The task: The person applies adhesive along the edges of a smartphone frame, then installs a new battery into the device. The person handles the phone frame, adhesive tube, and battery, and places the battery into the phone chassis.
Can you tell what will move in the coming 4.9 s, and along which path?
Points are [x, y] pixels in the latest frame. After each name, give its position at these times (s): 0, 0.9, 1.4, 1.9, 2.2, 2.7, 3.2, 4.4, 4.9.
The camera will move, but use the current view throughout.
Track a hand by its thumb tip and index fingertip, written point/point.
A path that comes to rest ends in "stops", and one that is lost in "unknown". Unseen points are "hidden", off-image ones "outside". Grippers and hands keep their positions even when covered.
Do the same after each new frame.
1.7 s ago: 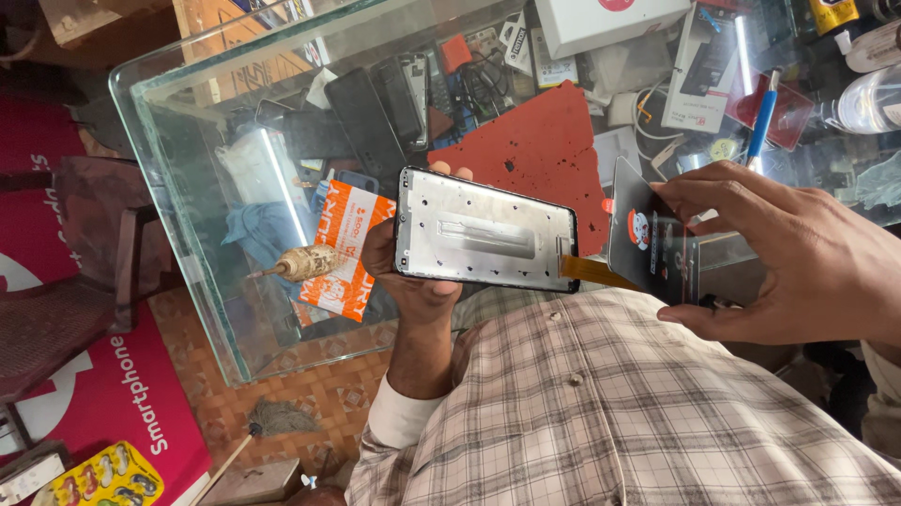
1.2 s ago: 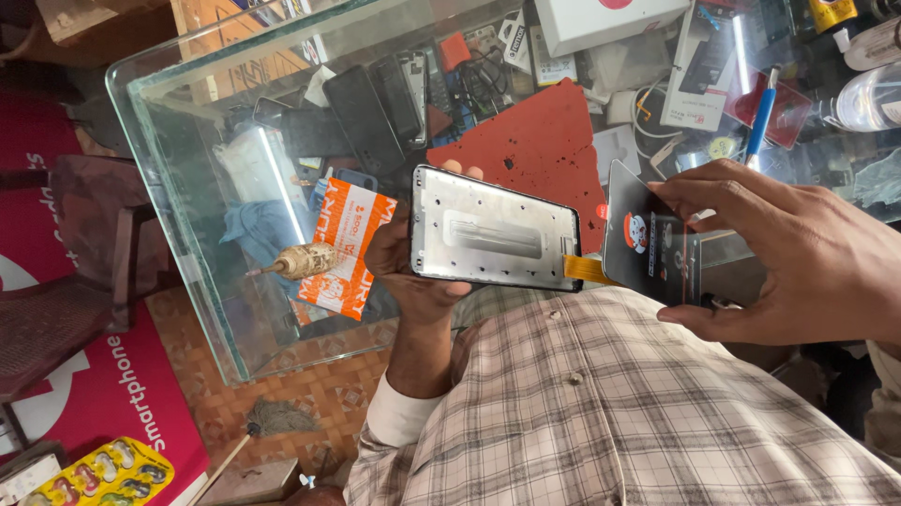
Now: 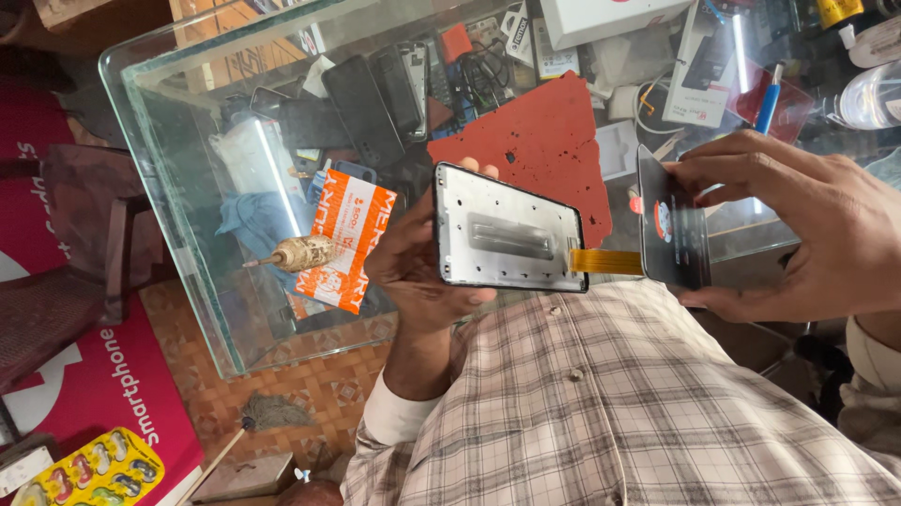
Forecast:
smartphone chassis: [510, 231] [511, 238] [517, 238] [544, 244] [568, 251] stops
black replacement display with flex cable: [672, 222] [656, 239] [653, 249] [641, 226] [632, 227] [622, 230] [617, 235] [625, 241] [632, 261]
left hand: [493, 297]/[439, 222] [495, 306]/[439, 230] [506, 306]/[450, 230] [539, 315]/[486, 231] [566, 328]/[522, 243] [571, 331]/[531, 242] [569, 331]/[529, 243] [571, 334]/[529, 247] [561, 331]/[528, 242]
right hand: [691, 297]/[678, 160] [683, 311]/[655, 175] [680, 318]/[647, 183] [663, 301]/[645, 169] [653, 307]/[634, 174] [645, 312]/[631, 177] [638, 317]/[630, 180] [640, 324]/[641, 178] [647, 330]/[647, 196]

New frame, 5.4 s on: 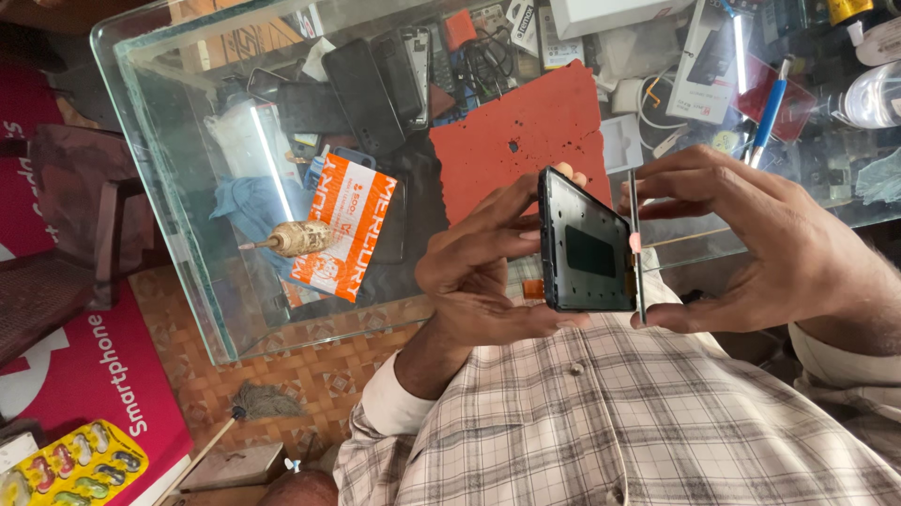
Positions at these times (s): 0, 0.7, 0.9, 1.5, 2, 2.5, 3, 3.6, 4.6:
smartphone chassis: [587, 246] [586, 243] [580, 243] [583, 233] [583, 234] [593, 239] [595, 248] [582, 246] [592, 291]
black replacement display with flex cable: [636, 247] [641, 250] [655, 250] [664, 225] [686, 230] [670, 227] [637, 233] [607, 245] [602, 289]
left hand: [566, 324]/[539, 232] [572, 321]/[535, 230] [569, 327]/[521, 230] [573, 311]/[525, 216] [572, 317]/[518, 219] [583, 325]/[541, 228] [590, 329]/[555, 240] [585, 325]/[552, 236] [583, 370]/[557, 297]
right hand: [654, 324]/[651, 180] [658, 325]/[654, 182] [655, 322]/[667, 179] [658, 319]/[663, 168] [670, 323]/[674, 183] [667, 319]/[666, 169] [653, 320]/[658, 178] [626, 327]/[623, 183] [624, 340]/[607, 261]

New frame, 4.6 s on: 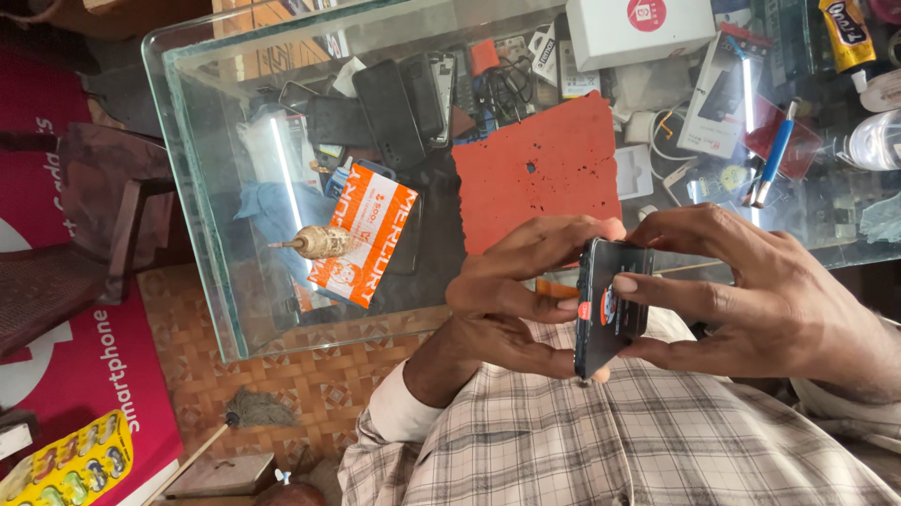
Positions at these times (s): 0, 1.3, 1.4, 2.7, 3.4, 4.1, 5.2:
smartphone chassis: [605, 304] [561, 238] [561, 238] [556, 241] [553, 233] [542, 221] [545, 234]
black replacement display with flex cable: [615, 302] [561, 231] [561, 231] [556, 236] [553, 228] [542, 217] [541, 246]
left hand: [594, 380]/[573, 307] [479, 199]/[524, 161] [479, 199]/[525, 162] [464, 202]/[522, 165] [470, 208]/[504, 166] [453, 214]/[476, 159] [493, 249]/[460, 209]
right hand: [633, 355]/[621, 276] [616, 316]/[642, 291] [615, 314]/[640, 293] [625, 295]/[659, 276] [628, 281]/[650, 281] [615, 270]/[634, 275] [635, 248]/[644, 226]

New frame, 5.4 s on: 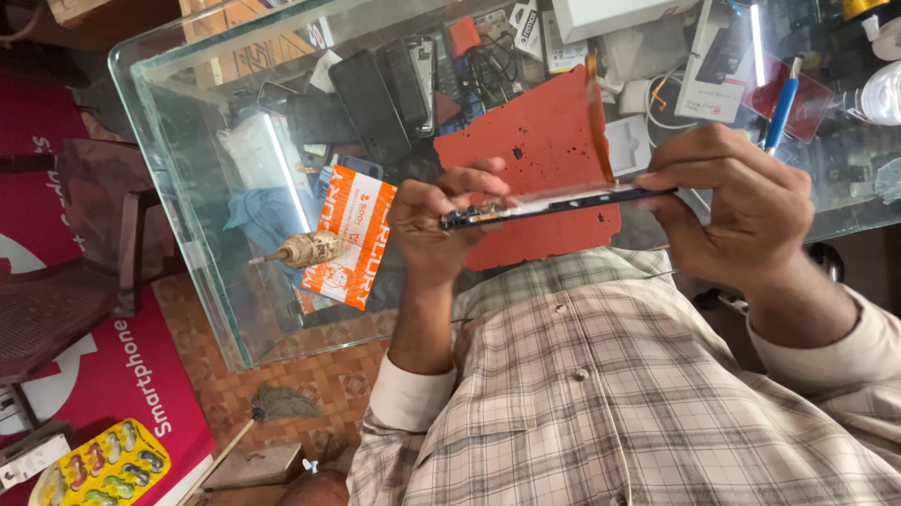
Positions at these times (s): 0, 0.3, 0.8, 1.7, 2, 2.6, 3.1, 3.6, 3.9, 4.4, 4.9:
smartphone chassis: [556, 205] [530, 183] [531, 188] [536, 183] [536, 181] [536, 180] [532, 181] stops
left hand: [494, 224]/[456, 204] [468, 202]/[454, 196] [506, 246]/[471, 201] [507, 225]/[494, 201] stops
right hand: [644, 190]/[660, 177] [603, 184]/[610, 185] [584, 201]/[594, 210] [595, 198]/[586, 176] [594, 191]/[586, 177] [597, 192]/[588, 180] [542, 183]/[532, 172] [528, 186]/[500, 176] [524, 187]/[499, 177] [525, 187]/[503, 175] [520, 195]/[527, 187]

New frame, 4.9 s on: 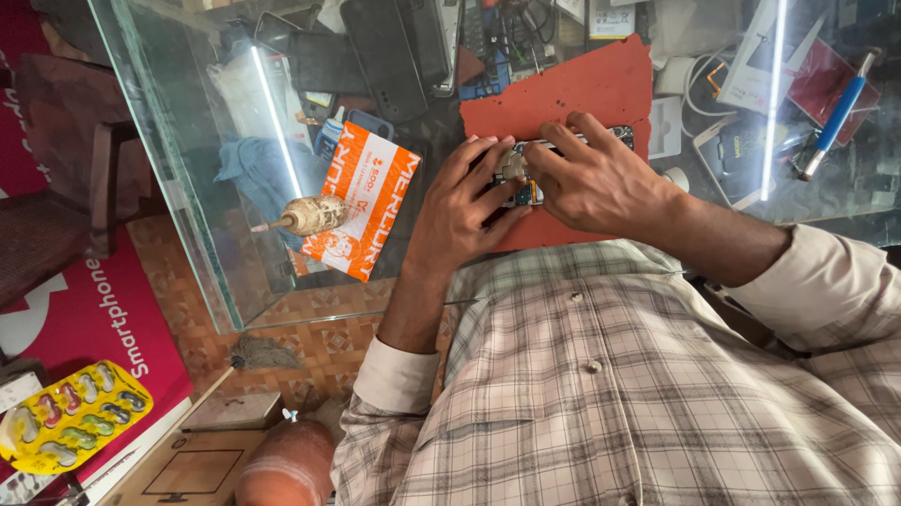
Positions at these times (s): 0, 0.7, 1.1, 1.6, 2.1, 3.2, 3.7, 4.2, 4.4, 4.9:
right hand: [548, 183]/[556, 175] [532, 149]/[535, 137] [530, 153]/[530, 133] [536, 158]/[537, 137] [532, 160]/[535, 134] [535, 154]/[538, 136] [537, 161]/[535, 135] [542, 169]/[533, 134] [533, 173]/[530, 134] [534, 175]/[528, 135]

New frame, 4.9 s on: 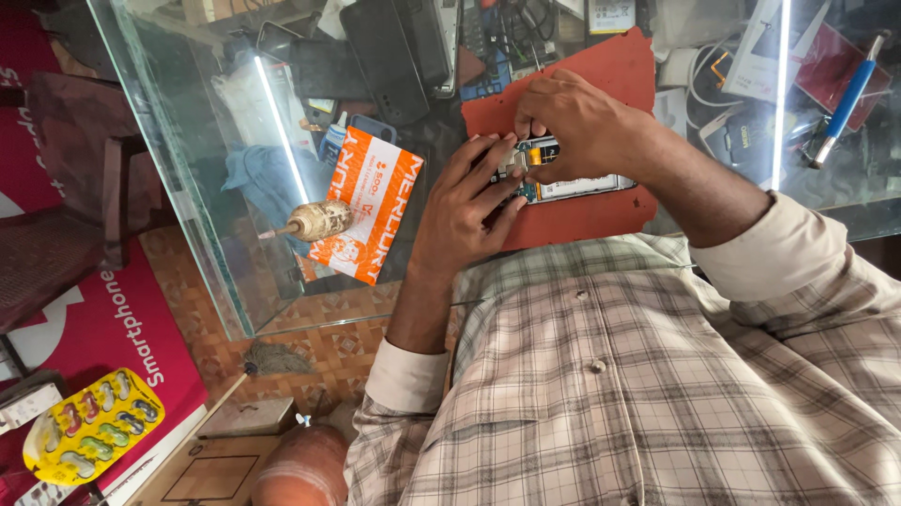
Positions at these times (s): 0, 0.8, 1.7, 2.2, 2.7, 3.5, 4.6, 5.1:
smartphone chassis: [566, 166] [576, 166] [583, 169] [584, 156] [587, 154] [550, 142] [568, 136] [570, 133]
blue cloth: [270, 180] [270, 180] [270, 180] [270, 180] [270, 180] [270, 180] [312, 190] [299, 157]
left hand: [522, 201]/[517, 180] [533, 207]/[539, 162] [541, 217]/[531, 150] [546, 209]/[524, 145] [563, 194]/[541, 147] [422, 327]/[437, 316] [359, 220]/[317, 219] [359, 200]/[338, 193]
right hand: [533, 174]/[527, 134] [659, 136]/[646, 128] [627, 203]/[637, 116] [627, 189]/[632, 107] [635, 184]/[638, 104] [603, 164]/[598, 106] [615, 155]/[608, 94] [620, 155]/[613, 92]

